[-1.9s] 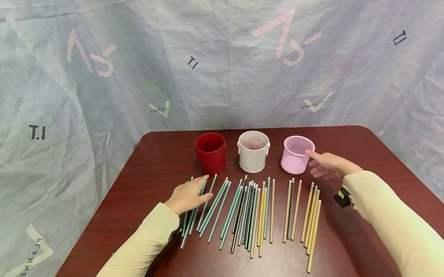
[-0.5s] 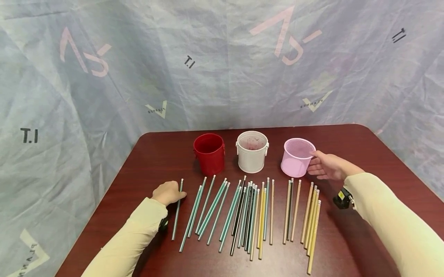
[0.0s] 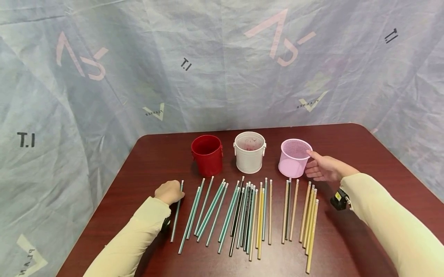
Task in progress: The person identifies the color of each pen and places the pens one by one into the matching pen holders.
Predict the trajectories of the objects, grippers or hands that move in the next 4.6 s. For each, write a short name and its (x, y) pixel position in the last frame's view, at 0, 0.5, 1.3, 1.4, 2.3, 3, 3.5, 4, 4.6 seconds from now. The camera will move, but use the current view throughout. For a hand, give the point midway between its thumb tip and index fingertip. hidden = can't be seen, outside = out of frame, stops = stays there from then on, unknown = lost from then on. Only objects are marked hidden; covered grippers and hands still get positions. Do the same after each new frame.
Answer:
teal pencil with white eraser: (178, 211) (178, 200) (168, 161) (166, 158) (178, 134) (185, 133) (191, 137) (197, 142) (201, 147)
left hand: (180, 196) (184, 183) (159, 148) (157, 146) (165, 124) (177, 120) (183, 123) (191, 128) (196, 134)

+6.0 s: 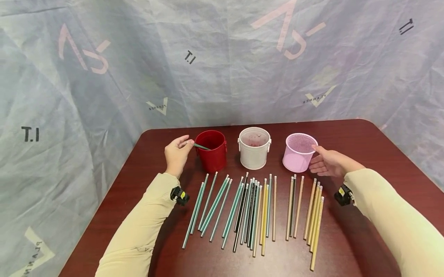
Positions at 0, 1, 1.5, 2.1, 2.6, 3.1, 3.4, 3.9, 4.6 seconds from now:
teal pencil with white eraser: (193, 215) (193, 215) (190, 212) (191, 187) (185, 171) (162, 143) (164, 123) (180, 116) (187, 136)
left hand: (191, 138) (197, 195) (200, 194) (199, 174) (184, 155) (145, 133) (148, 110) (168, 104) (178, 127)

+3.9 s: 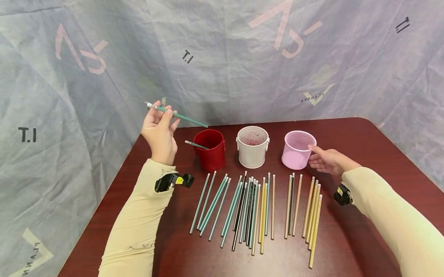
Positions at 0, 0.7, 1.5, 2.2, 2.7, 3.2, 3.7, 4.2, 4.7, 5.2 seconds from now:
teal pencil with white eraser: (178, 115) (186, 136) (193, 143) (198, 145) stops
teal pencil with white eraser: (200, 203) (200, 203) (200, 203) (200, 203) (200, 203) (200, 203) (200, 203) (201, 204) (198, 196) (189, 190)
left hand: (166, 104) (176, 126) (184, 132) (189, 135) (185, 139) (198, 166) (206, 186) (209, 191) (207, 180) (192, 174)

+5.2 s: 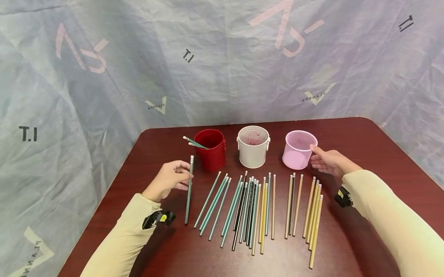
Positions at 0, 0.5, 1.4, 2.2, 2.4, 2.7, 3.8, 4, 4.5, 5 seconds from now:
teal pencil with white eraser: (189, 190) (178, 175) (156, 143) (182, 141) (182, 139) (182, 137) (194, 145) (195, 145) stops
left hand: (192, 174) (173, 163) (139, 135) (170, 135) (171, 135) (172, 133) (185, 141) (190, 143) stops

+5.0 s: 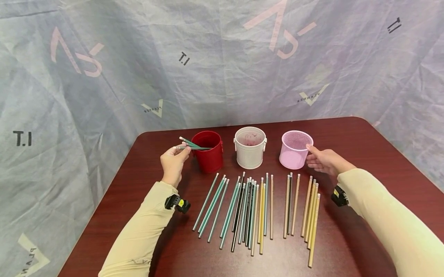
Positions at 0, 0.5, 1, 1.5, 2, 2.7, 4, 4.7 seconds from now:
teal pencil with white eraser: (205, 201) (205, 201) (206, 201) (204, 201) (207, 203) (213, 183) (174, 107) (197, 126)
left hand: (188, 146) (194, 156) (209, 192) (209, 192) (212, 195) (217, 175) (175, 105) (198, 126)

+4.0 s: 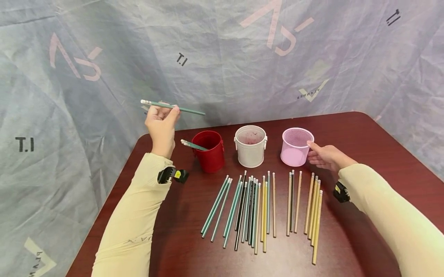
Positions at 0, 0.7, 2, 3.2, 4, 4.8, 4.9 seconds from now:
teal pencil with white eraser: (173, 108) (197, 127) (200, 142) (198, 144) stops
teal pencil with white eraser: (214, 204) (214, 204) (214, 204) (214, 204) (215, 204) (215, 197) (217, 192)
left hand: (174, 106) (198, 127) (202, 143) (197, 149) (219, 191) (224, 188) (225, 184)

